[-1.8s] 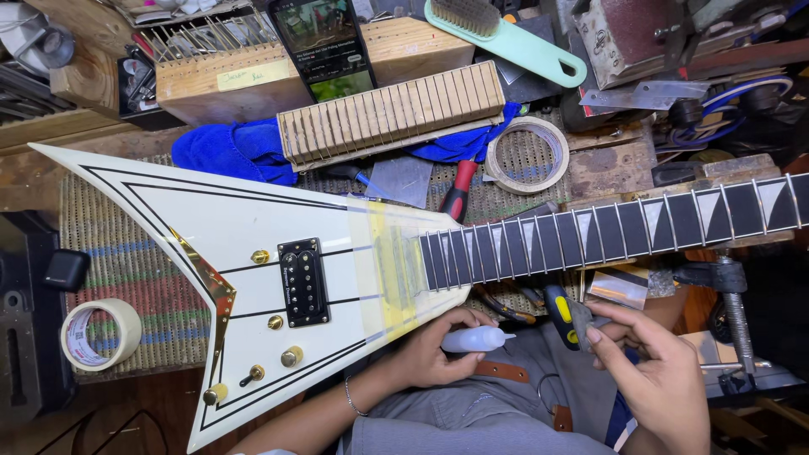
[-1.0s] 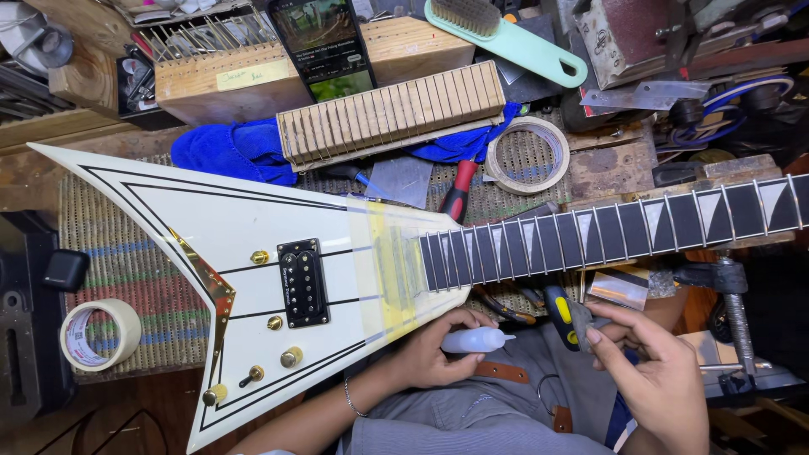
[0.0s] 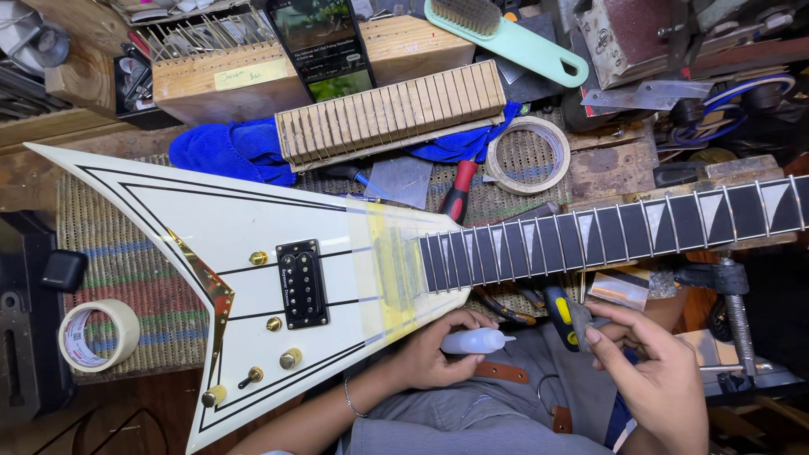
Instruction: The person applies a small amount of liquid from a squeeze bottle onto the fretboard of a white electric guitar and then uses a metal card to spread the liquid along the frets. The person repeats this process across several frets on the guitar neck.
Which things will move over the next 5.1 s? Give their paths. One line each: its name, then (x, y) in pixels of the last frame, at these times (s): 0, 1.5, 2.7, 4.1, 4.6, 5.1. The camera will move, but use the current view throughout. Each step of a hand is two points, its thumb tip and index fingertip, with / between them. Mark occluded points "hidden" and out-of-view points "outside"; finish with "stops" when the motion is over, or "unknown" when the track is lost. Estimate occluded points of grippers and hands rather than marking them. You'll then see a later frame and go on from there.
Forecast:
small translucent squeeze bottle: (475, 341) (475, 342) (486, 358) (505, 375) stops
thin metal card: (580, 321) (584, 325) (607, 331) (615, 348) stops
left hand: (481, 358)/(481, 331) (481, 357)/(479, 332) (494, 375)/(486, 346) (511, 397)/(515, 357) (512, 397)/(521, 362) (510, 396)/(520, 364)
right hand: (592, 335)/(589, 302) (595, 339)/(592, 305) (613, 345)/(619, 315) (621, 358)/(628, 328) (619, 363)/(626, 333) (616, 363)/(625, 334)

